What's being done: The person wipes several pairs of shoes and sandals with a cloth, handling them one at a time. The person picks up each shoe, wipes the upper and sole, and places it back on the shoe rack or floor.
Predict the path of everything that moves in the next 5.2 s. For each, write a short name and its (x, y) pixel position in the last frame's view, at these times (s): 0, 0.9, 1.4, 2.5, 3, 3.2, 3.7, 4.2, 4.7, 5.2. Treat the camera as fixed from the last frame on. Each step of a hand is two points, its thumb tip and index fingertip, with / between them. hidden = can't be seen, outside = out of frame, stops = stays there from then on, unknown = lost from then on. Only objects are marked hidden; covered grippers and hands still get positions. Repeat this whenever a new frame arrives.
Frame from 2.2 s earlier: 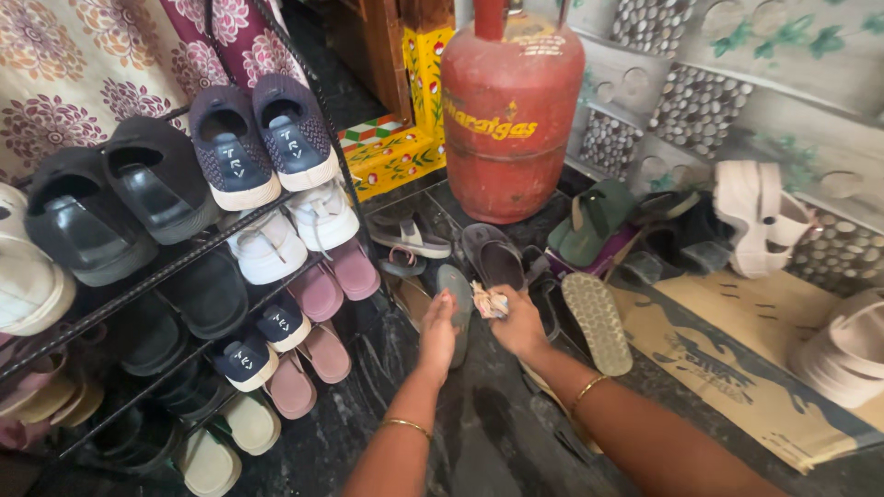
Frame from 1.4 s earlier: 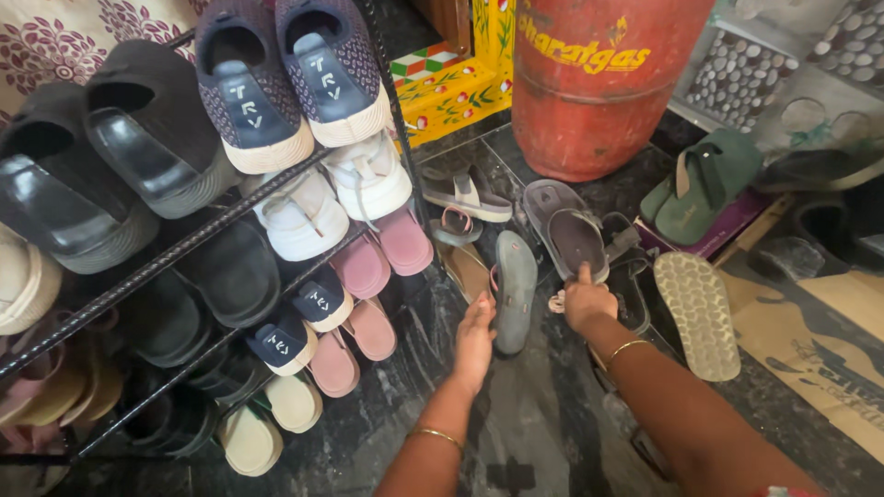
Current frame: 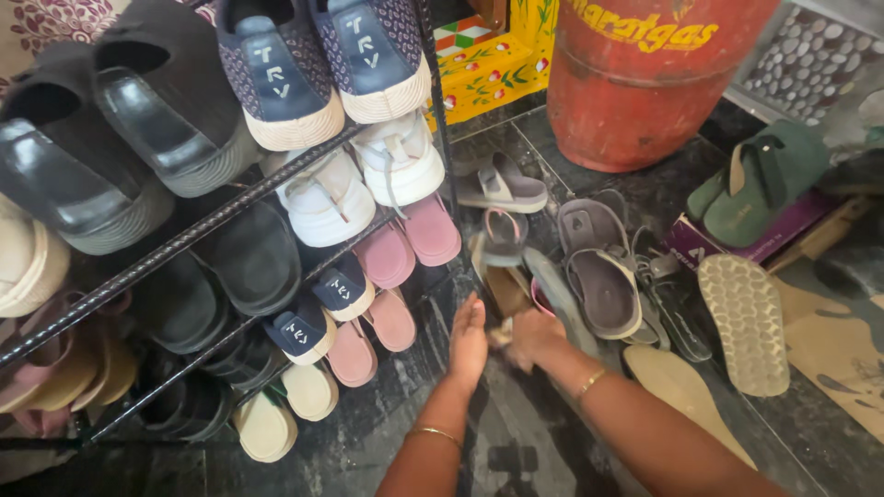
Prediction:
peach patterned cloth: (503, 335) (523, 351) (684, 265) outside hidden (852, 349) outside outside outside outside
tan flip-flop: (503, 287) (515, 352) (651, 224) hidden outside (496, 74) (760, 168) (821, 286) outside outside
left hand: (478, 307)/(473, 297) (491, 314)/(482, 311) (611, 259)/(615, 234) unknown
right hand: (526, 366)/(526, 344) (519, 358)/(527, 335) (689, 282)/(684, 234) outside unknown

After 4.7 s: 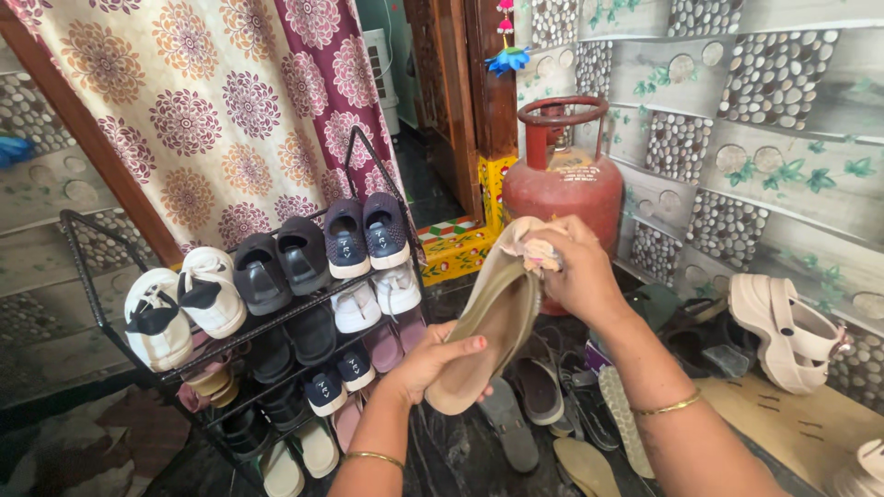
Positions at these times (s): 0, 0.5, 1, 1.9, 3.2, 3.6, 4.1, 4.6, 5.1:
peach patterned cloth: (536, 248) (542, 239) (502, 315) (480, 267) (477, 328) (463, 336) (492, 348) (485, 399) (458, 418)
tan flip-flop: (489, 318) (494, 324) (425, 264) (475, 269) (381, 233) (369, 294) (440, 374) (441, 392) (428, 383)
left hand: (483, 342)/(492, 338) (480, 336)/(496, 337) (387, 276)/(454, 286) (431, 275)/(475, 277) (378, 264)/(398, 257) (404, 305)/(414, 335) (449, 366)/(462, 404) (450, 392)/(456, 412) (438, 409)/(439, 405)
right hand: (542, 263)/(531, 238) (536, 253)/(538, 219) (525, 330)/(501, 306) (492, 286)/(493, 242) (448, 312)/(453, 308) (445, 305)/(441, 327) (469, 336)/(499, 337) (465, 384)/(461, 390) (450, 405)/(451, 404)

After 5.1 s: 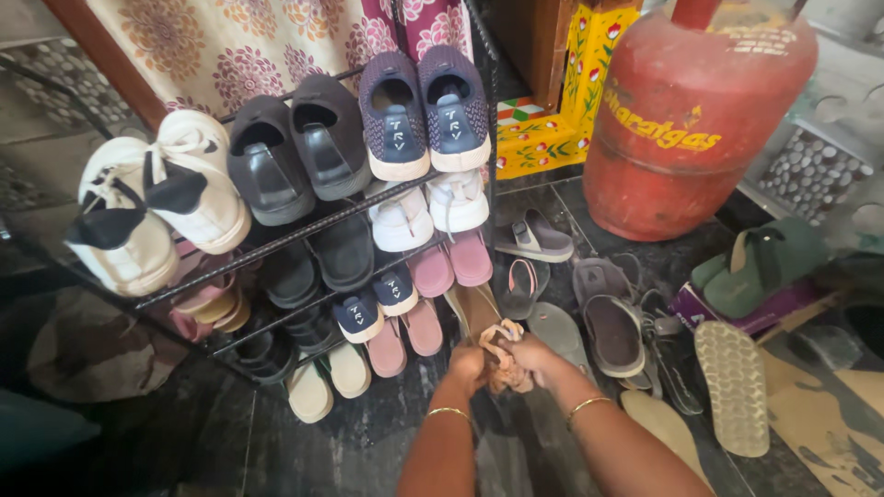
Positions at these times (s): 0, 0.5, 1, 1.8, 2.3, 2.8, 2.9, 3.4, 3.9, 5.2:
peach patterned cloth: (507, 356) (489, 323) (488, 336) (503, 325) (587, 348) (585, 331) (581, 331) (553, 301) (510, 293) (560, 301)
tan flip-flop: (477, 315) (469, 303) stops
dark grey flip-flop with pink straps: (559, 338) (559, 338) (559, 338) (559, 338) (559, 338) (559, 338) (559, 338) (559, 338) (567, 353) (629, 267)
black sandal with tan sole: (663, 431) (663, 431) (663, 431) (663, 431) (663, 431) (663, 431) (679, 456) (709, 327) (692, 314) (692, 314)
left hand: (486, 345)/(486, 339) (474, 316)/(471, 304) (454, 327)/(447, 319) (483, 322)/(493, 334) (580, 311)/(595, 325) (570, 280)/(582, 304) (566, 281)/(580, 305) (524, 264)/(546, 273) (495, 260)/(508, 268) (541, 265)/(563, 274)
right hand: (500, 341)/(499, 338) (483, 318)/(487, 303) (487, 332)/(490, 315) (507, 323)/(517, 307) (581, 404)/(584, 361) (611, 431)/(640, 376) (641, 453)/(680, 402) (705, 353)/(727, 332) (572, 359)/(600, 321) (617, 301)/(628, 290)

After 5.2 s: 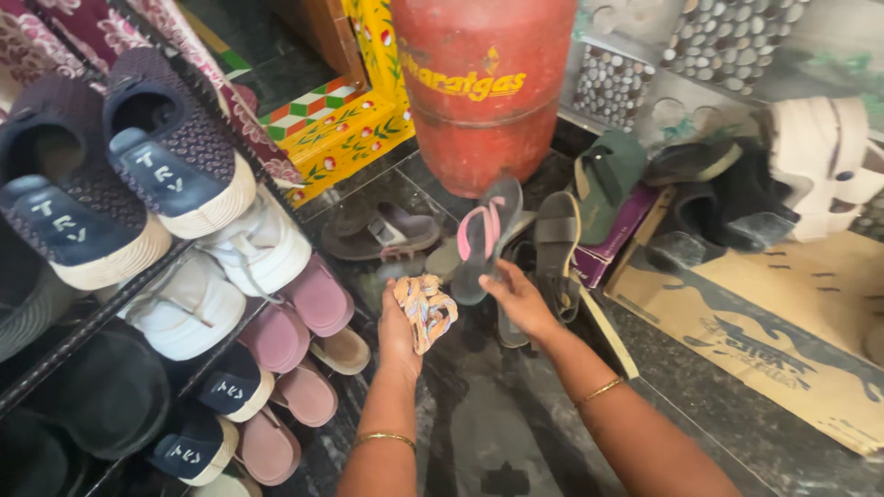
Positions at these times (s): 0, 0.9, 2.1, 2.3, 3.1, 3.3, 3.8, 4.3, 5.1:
peach patterned cloth: (425, 309) (558, 186) outside outside outside outside (803, 274) (719, 218) (506, 295)
dark grey flip-flop with pink straps: (486, 239) (511, 267) stops
pale pink platform clog: (823, 166) (823, 166) outside (866, 285) outside stops
black slip-on shoe: (688, 225) (688, 225) (688, 225) (688, 225) (709, 51) (696, 59) (723, 215) (709, 243) (709, 243)
black slip-on shoe: (749, 204) (749, 204) (749, 204) (749, 204) (868, 136) (833, 161) (727, 223) (743, 244) (743, 244)
left hand: (389, 279)/(419, 278) (537, 218)/(551, 212) (757, 318)/(719, 261) (732, 302)/(709, 234) (679, 124)/(664, 114) (682, 139)/(665, 128) (702, 272)/(682, 221) (706, 316)/(664, 257) (569, 435)/(461, 367)
right hand: (484, 283)/(493, 263) (572, 215)/(567, 164) outside outside/(853, 208) outside outside (803, 261)/(777, 226) (722, 215)/(723, 184) (498, 277)/(502, 246)

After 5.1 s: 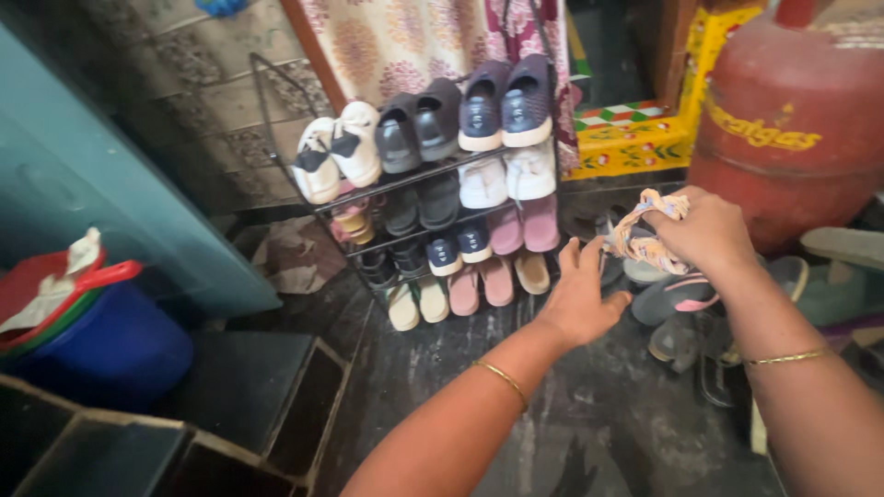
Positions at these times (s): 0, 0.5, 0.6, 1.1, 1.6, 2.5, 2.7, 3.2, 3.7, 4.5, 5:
peach patterned cloth: (649, 232) (637, 214) (646, 215) (690, 222) (816, 273) (627, 290) (607, 291) (599, 298) (640, 319) (750, 328) (703, 336)
tan flip-flop: (532, 271) (532, 271) (532, 271) (532, 271) (532, 271) (545, 278) (545, 280) (551, 280) (593, 299) (603, 271) (603, 271)
dark grey flip-flop with pink straps: (680, 297) (680, 297) (680, 297) (680, 297) (680, 297) (680, 297) (680, 297) (680, 297) (680, 297) (695, 280) (702, 284)
left hand: (628, 299)/(594, 233) (625, 267)/(578, 202) (622, 259)/(578, 199) (678, 266)/(679, 224) (719, 334)/(708, 299) (548, 290)/(538, 291) (543, 291)/(549, 282) (552, 277)/(548, 277) (600, 314)/(599, 313) (657, 319)/(659, 299) (649, 323)/(650, 300)
right hand: (648, 212)/(667, 206) (645, 190)/(668, 183) (653, 194)/(674, 188) (679, 221)/(689, 210) (833, 258)/(838, 242) (628, 275)/(629, 268) (608, 277)/(610, 271) (600, 280)/(601, 276) (604, 291)/(607, 297) (740, 312)/(753, 307) (689, 313)/(725, 299)

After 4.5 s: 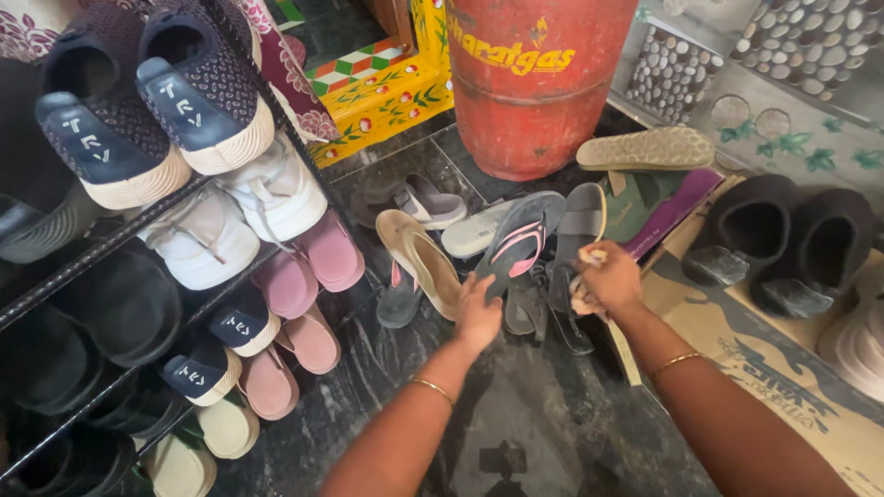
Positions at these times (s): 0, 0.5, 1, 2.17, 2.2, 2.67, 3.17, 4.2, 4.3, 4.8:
peach patterned cloth: (588, 279) (541, 293) (523, 238) hidden hidden hidden hidden hidden hidden hidden
dark grey flip-flop with pink straps: (519, 244) (524, 243) (480, 204) hidden hidden hidden hidden hidden hidden hidden
left hand: (499, 299)/(491, 275) (494, 308)/(484, 280) (445, 225)/(480, 229) unknown
right hand: (576, 266)/(581, 254) (522, 276)/(543, 245) (504, 212)/(507, 172) unknown

